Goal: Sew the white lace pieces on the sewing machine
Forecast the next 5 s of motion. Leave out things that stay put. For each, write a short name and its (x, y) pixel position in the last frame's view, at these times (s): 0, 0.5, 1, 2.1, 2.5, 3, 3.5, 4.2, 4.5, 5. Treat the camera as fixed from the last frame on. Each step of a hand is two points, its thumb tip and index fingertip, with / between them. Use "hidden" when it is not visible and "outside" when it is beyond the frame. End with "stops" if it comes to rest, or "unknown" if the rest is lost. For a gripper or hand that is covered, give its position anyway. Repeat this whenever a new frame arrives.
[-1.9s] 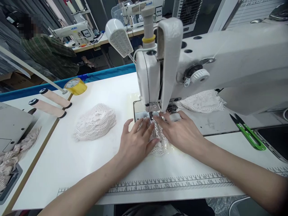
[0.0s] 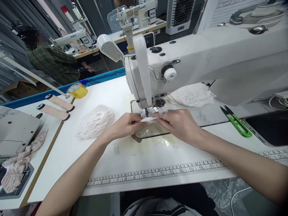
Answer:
white lace piece: (150, 118) (148, 122) (148, 119) (146, 118) (146, 118) (145, 115) (145, 115) (144, 112) stops
left hand: (148, 122)/(135, 130) (147, 135)/(152, 129) (145, 130)/(151, 123) (146, 128)/(150, 126) (147, 132)/(151, 124) (148, 127)/(149, 118) (148, 131)/(149, 122) (148, 128)/(148, 119) stops
right hand: (158, 116)/(155, 119) (158, 127)/(154, 131) (159, 122)/(152, 126) (153, 122)/(151, 124) (154, 120)/(152, 124) (153, 116)/(151, 117) (152, 121)/(150, 119) (152, 119)/(152, 116) (152, 119)/(152, 117) (152, 119)/(153, 118)

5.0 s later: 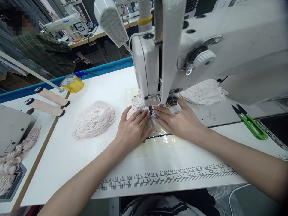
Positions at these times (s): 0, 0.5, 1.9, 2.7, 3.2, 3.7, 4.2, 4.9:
white lace piece: (146, 109) (147, 121) (157, 127) (156, 125) (155, 126) (155, 124) (155, 122) (152, 117)
left hand: (153, 126)/(153, 115) (146, 121)/(141, 120) (162, 136)/(157, 118) (149, 133)/(155, 121) (148, 132)/(153, 122) (147, 127)/(154, 118) (147, 127)/(154, 120) (150, 126)/(154, 118)
right hand: (157, 117)/(158, 116) (168, 115)/(159, 117) (160, 118)/(159, 115) (167, 125)/(159, 130) (166, 126)/(158, 130) (167, 122)/(157, 126) (168, 120)/(156, 122) (162, 119)/(155, 119)

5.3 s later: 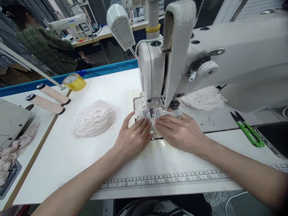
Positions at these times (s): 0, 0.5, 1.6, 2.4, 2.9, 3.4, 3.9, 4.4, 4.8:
white lace piece: (151, 116) (148, 111) (143, 146) (146, 142) (145, 136) (146, 137) (146, 140) (148, 142) (149, 144)
left hand: (152, 133)/(153, 124) (152, 125)/(152, 116) (147, 133)/(144, 131) (150, 130)/(152, 128) (150, 134)/(149, 133) (144, 133)/(142, 140) (142, 135)/(142, 142) (149, 135)/(156, 132) (153, 138)/(150, 140)
right hand: (161, 126)/(157, 126) (157, 121)/(155, 118) (160, 122)/(157, 120) (156, 131)/(157, 127) (158, 129)/(155, 130) (161, 129)/(158, 133) (160, 132)/(154, 132) (165, 140)/(158, 145) (157, 130)/(156, 134)

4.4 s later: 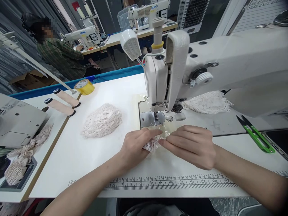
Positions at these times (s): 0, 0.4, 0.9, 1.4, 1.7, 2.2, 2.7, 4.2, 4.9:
white lace piece: (153, 143) (154, 146) (150, 132) (150, 128) (150, 127) (150, 126) (149, 125) (154, 125) (148, 120)
left hand: (154, 137)/(160, 134) (157, 140)/(154, 143) (160, 141)/(163, 133) (157, 135)/(161, 125) (157, 132)/(162, 124) (158, 133)/(161, 123) (158, 131)/(160, 121) (154, 129)/(157, 128) (153, 129)/(160, 124)
right hand: (169, 142)/(163, 147) (161, 132)/(160, 136) (161, 123)/(161, 126) (170, 127)/(165, 128) (169, 126)/(162, 123) (170, 126)/(163, 124) (168, 124)/(164, 122) (163, 125)/(161, 126) (166, 123)/(161, 127)

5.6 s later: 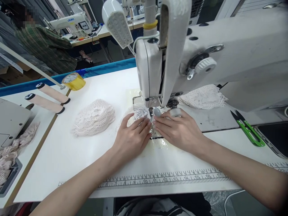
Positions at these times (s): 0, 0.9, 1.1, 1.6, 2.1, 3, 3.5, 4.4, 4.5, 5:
white lace piece: (142, 116) (142, 114) (142, 113) (142, 110) (150, 129) (155, 123) (157, 121) (158, 117) stops
left hand: (151, 131)/(154, 125) (150, 127)/(154, 121) (149, 127)/(153, 120) (144, 122)/(148, 115) (142, 124)/(151, 119) (146, 129)/(155, 122) (147, 128)/(155, 122) (147, 129)/(155, 125) (148, 129)/(155, 125) (147, 127)/(155, 122)
right hand: (157, 125)/(154, 126) (156, 123)/(154, 122) (156, 123)/(153, 120) (155, 126)/(150, 123) (155, 130)/(153, 131) (163, 120)/(155, 111) (165, 120)/(157, 120) (164, 124)/(158, 128) (165, 123)/(158, 127) (166, 122)/(158, 124)

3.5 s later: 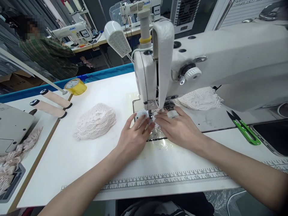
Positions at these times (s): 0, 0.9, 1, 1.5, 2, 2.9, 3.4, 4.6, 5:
white lace piece: (156, 123) (157, 118) (157, 118) (157, 117) (157, 117) (152, 118) (153, 136) (118, 168) (85, 122)
left hand: (146, 130)/(154, 124) (147, 131)/(155, 127) (148, 130)/(154, 126) (147, 129)/(155, 124) (147, 128)/(152, 126) (144, 125)/(149, 117) (149, 133)/(153, 125) (114, 161)/(118, 153) (77, 109)/(82, 112)
right hand: (164, 122)/(156, 121) (163, 125)/(157, 129) (164, 124)/(157, 128) (164, 123)/(157, 126) (164, 124)/(155, 126) (162, 120)/(155, 117) (160, 134)/(154, 132) (123, 153)/(124, 149) (95, 121)/(92, 111)

